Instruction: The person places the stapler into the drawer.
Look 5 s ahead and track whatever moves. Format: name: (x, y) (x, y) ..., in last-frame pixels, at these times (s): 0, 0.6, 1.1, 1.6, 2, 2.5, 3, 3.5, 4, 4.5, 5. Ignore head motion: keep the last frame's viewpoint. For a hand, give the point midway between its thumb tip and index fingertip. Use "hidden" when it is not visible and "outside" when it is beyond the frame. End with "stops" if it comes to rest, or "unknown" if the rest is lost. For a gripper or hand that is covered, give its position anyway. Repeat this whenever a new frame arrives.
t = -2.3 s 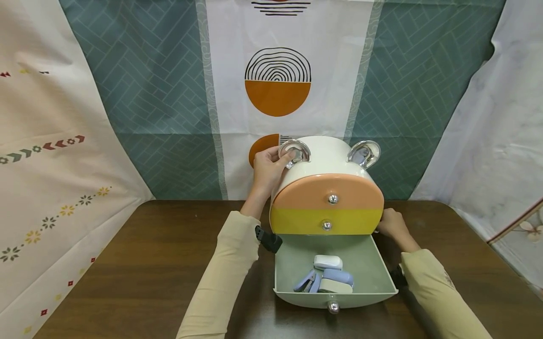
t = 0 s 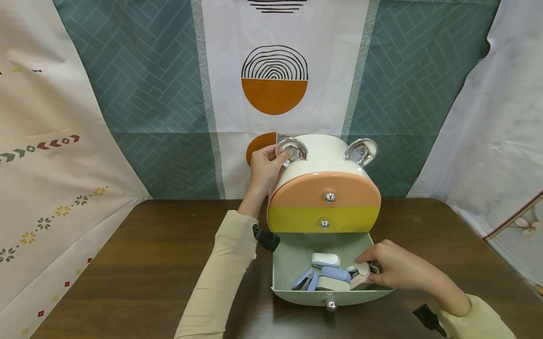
pink and white mini stapler: (360, 274) (353, 272) (349, 269) (350, 269) (351, 265) (351, 265) (351, 265) (351, 265) (351, 265) (351, 265) hidden
green drawer with silver knob: (330, 271) (330, 271) (330, 271) (330, 271) (330, 271) (330, 271) (331, 272) (330, 271) (329, 261) (326, 250) (322, 243)
right hand: (358, 273) (355, 273) (350, 273) (354, 270) (354, 295) (342, 315) (331, 314) (331, 311) (331, 294) (327, 273) (324, 259)

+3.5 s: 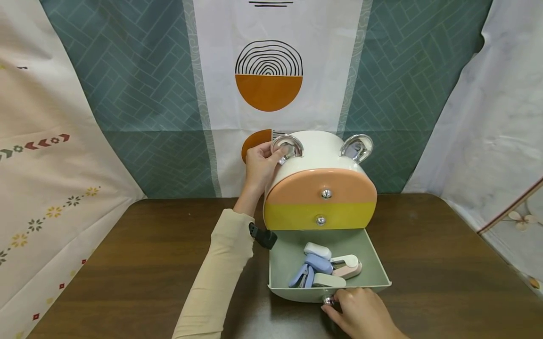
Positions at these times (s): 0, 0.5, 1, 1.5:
green drawer with silver knob: (327, 268) (326, 258) (322, 247) (319, 240)
right hand: (328, 308) (328, 291) (324, 270) (321, 256)

